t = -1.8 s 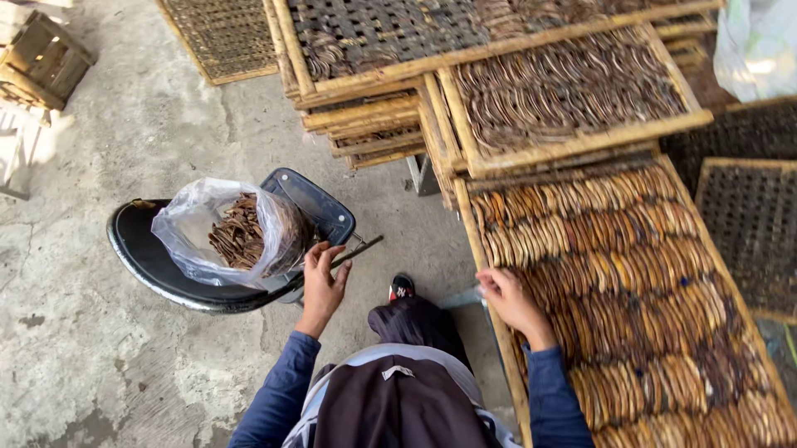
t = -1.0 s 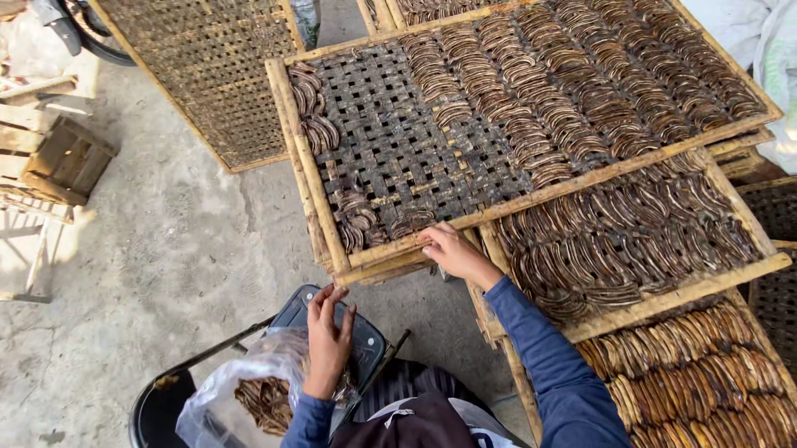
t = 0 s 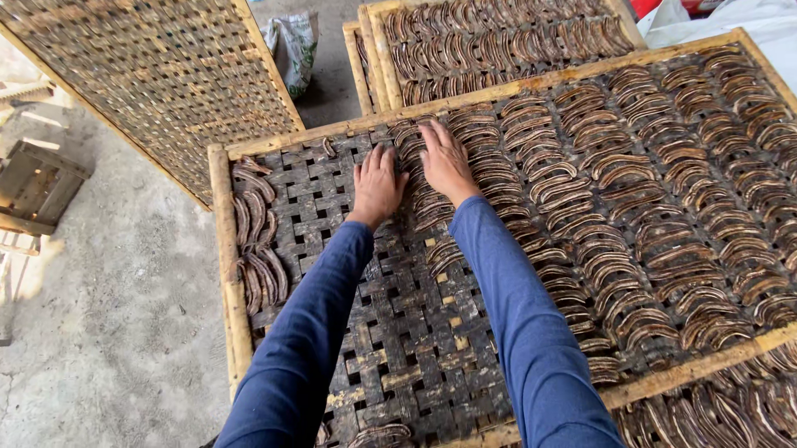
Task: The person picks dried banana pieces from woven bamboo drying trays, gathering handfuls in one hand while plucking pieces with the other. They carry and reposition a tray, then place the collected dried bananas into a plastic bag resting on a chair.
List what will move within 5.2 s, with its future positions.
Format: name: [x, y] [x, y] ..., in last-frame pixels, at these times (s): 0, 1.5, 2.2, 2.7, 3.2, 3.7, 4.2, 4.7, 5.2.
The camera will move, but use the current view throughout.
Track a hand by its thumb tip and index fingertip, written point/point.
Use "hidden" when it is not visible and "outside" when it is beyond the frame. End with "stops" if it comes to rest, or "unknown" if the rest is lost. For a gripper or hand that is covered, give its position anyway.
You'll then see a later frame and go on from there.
bunch of dried banana strips: [423, 187] [454, 291] [410, 288] [458, 355] [442, 383] [435, 368] [429, 368] stops
small handful of dried banana strips: hidden hidden [541, 291] [547, 314] [547, 318] [551, 305] [550, 326] [550, 339] [562, 358]
left hand: [408, 173]/[391, 144] [457, 313]/[444, 271] [411, 310]/[418, 283] [436, 348]/[471, 341] [432, 396]/[451, 372] [440, 383]/[443, 372] [434, 386]/[436, 370] stops
right hand: [419, 149]/[419, 117] [471, 286]/[466, 270] [544, 267]/[538, 239] [551, 313]/[545, 287] [563, 330]/[546, 308] [548, 286]/[552, 253] [554, 326]/[561, 318] [543, 349]/[549, 320] [547, 388]/[556, 329]

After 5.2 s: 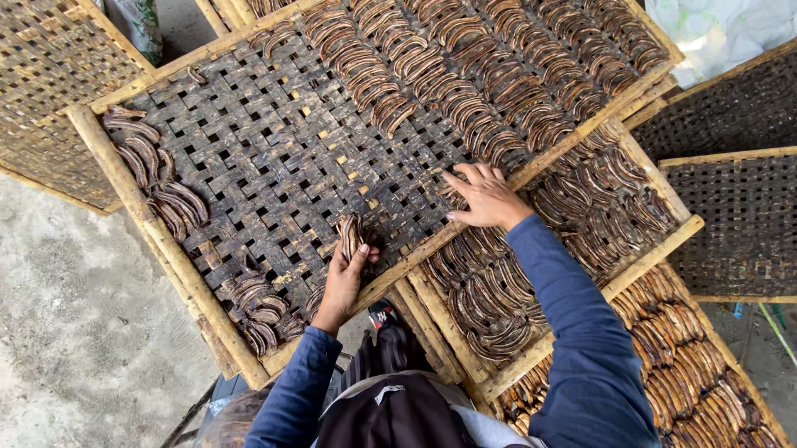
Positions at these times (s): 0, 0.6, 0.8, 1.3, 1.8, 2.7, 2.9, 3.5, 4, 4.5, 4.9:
small handful of dried banana strips: [456, 192] [472, 164] [446, 162] hidden hidden hidden hidden hidden hidden hidden hidden
handful of dark dried banana strips: hidden hidden hidden [531, 113] [531, 113] [531, 113] [531, 113] [524, 127] [523, 132] [533, 145] [580, 92]
left hand: [365, 247]/[366, 237] [367, 243]/[366, 231] [376, 240]/[370, 220] [365, 235]/[362, 225] [353, 240]/[361, 231] [353, 244]/[360, 235] [353, 246]/[360, 238] [355, 248]/[358, 236] [354, 247]/[360, 238] [358, 244]/[359, 232] [352, 236]/[359, 229]
right hand: [451, 219]/[446, 173] [467, 172]/[475, 168] [434, 176]/[436, 171] [392, 211]/[378, 190] [471, 176]/[481, 132] [511, 162]/[512, 157] [541, 107]/[537, 91] [529, 132]/[522, 109] [535, 140]/[529, 123] [545, 156]/[550, 134] [575, 111]/[579, 87]

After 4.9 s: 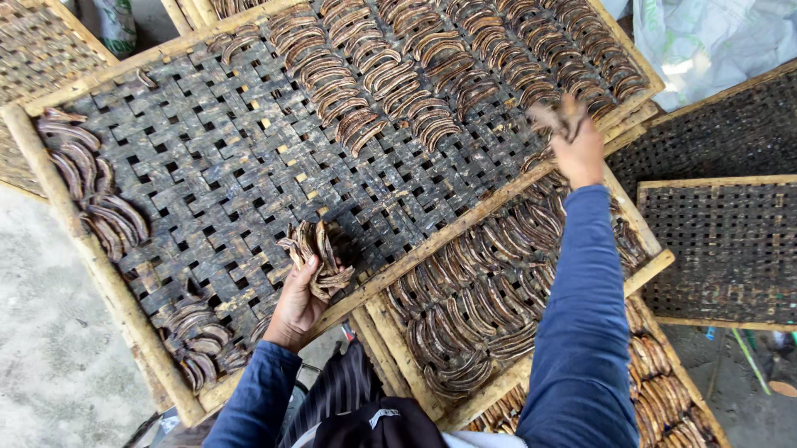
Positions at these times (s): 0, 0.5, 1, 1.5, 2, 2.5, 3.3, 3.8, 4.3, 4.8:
bunch of dried banana strips: [318, 256] [383, 315] [437, 442] outside outside outside outside outside outside outside
handful of dark dried banana strips: [558, 118] [414, 318] hidden hidden hidden hidden hidden hidden hidden hidden
left hand: [314, 258]/[323, 248] [393, 322]/[400, 308] [435, 443]/[445, 422] outside outside outside outside outside outside outside
right hand: [553, 136]/[558, 112] [418, 338]/[433, 313] outside outside outside outside outside outside outside outside

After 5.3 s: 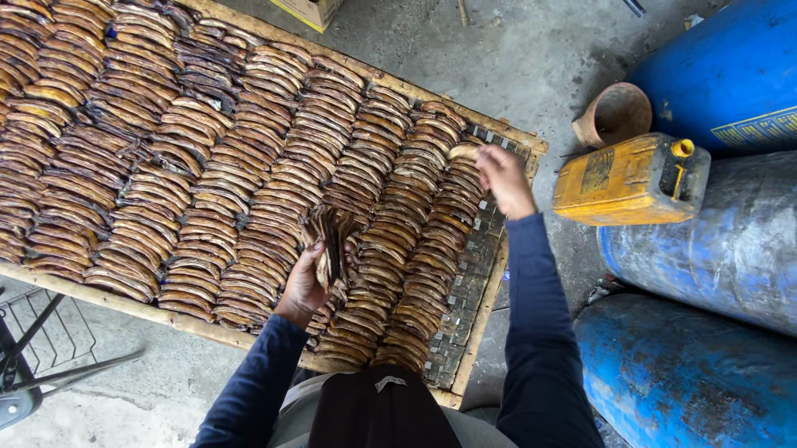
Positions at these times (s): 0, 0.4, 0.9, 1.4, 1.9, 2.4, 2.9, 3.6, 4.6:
bunch of dried banana strips: [331, 244] [328, 254] [334, 257] [340, 251] [348, 243] [353, 233] [358, 240] [332, 257] [335, 269]
dried banana strip: [464, 152] [483, 131] [480, 136] [476, 133] [488, 133] hidden hidden hidden hidden
left hand: [322, 244]/[339, 235] [317, 255]/[336, 251] [329, 257]/[345, 250] [333, 252]/[353, 246] [334, 245]/[360, 234] [347, 235]/[367, 225] [349, 239]/[370, 234] [324, 260]/[349, 245] [328, 272]/[351, 258]
right hand: [479, 157]/[472, 155] [493, 129]/[489, 123] [488, 140]/[491, 133] [489, 144]/[484, 125] [491, 143]/[497, 127] [381, 242]/[386, 233] [387, 264]/[377, 257] [489, 125]/[494, 113] [505, 140]/[508, 133]

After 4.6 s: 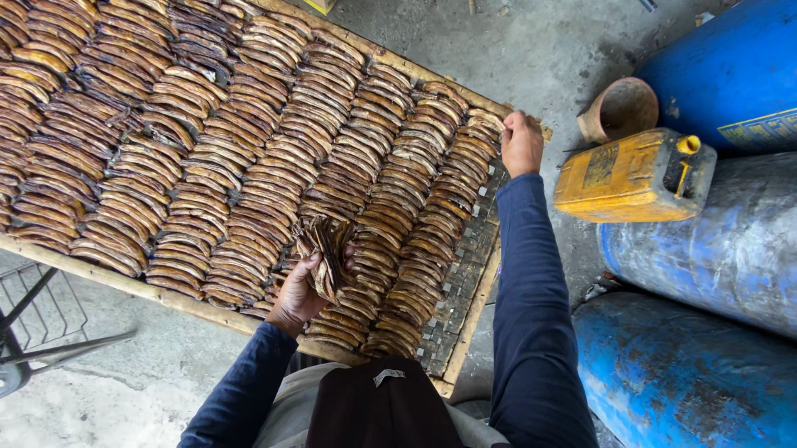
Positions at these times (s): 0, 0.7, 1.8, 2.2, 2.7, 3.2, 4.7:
bunch of dried banana strips: [325, 253] [322, 261] [314, 293] [317, 291] [320, 296] [325, 294] [331, 284]
dried banana strip: hidden hidden [412, 317] [440, 354] [434, 354] [437, 338] hidden
left hand: [317, 255]/[342, 242] [309, 264]/[335, 249] [308, 290]/[333, 284] [316, 284]/[339, 277] [324, 292]/[345, 284] [326, 292]/[346, 284] [334, 281]/[353, 276]
right hand: [505, 128]/[508, 121] [522, 130]/[519, 125] [406, 326]/[409, 318] [445, 344]/[443, 334] [440, 346]/[440, 336] [444, 320]/[462, 305] [459, 320]/[464, 316]

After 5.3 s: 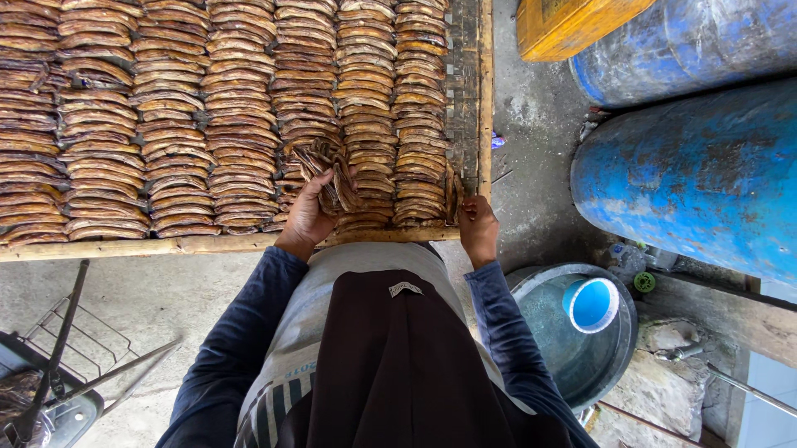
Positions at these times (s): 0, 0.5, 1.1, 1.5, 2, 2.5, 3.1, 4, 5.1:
bunch of dried banana strips: [327, 174] [331, 177] [354, 182] [345, 181] [340, 181] [337, 182] [359, 184] [346, 185] [338, 185]
dried banana strip: hidden hidden hidden [407, 191] [465, 180] [459, 194] hidden hidden hidden
dried banana strip: hidden hidden hidden hidden hidden hidden hidden [399, 181] [470, 188]
left hand: [329, 169]/[346, 164] [333, 170]/[352, 166] [349, 177]/[371, 176] [347, 179]/[365, 177] [343, 178]/[364, 176] [340, 179]/[360, 176] [350, 180]/[369, 179] [345, 179]/[359, 179] [342, 182]/[356, 181]
right hand: [462, 209]/[467, 202] [464, 201]/[467, 191] [397, 206]/[408, 191] [415, 192]/[416, 187] [469, 182]/[479, 179] [462, 208]/[465, 199] [398, 204]/[405, 191] [421, 180]/[425, 171] [475, 203]/[479, 198]

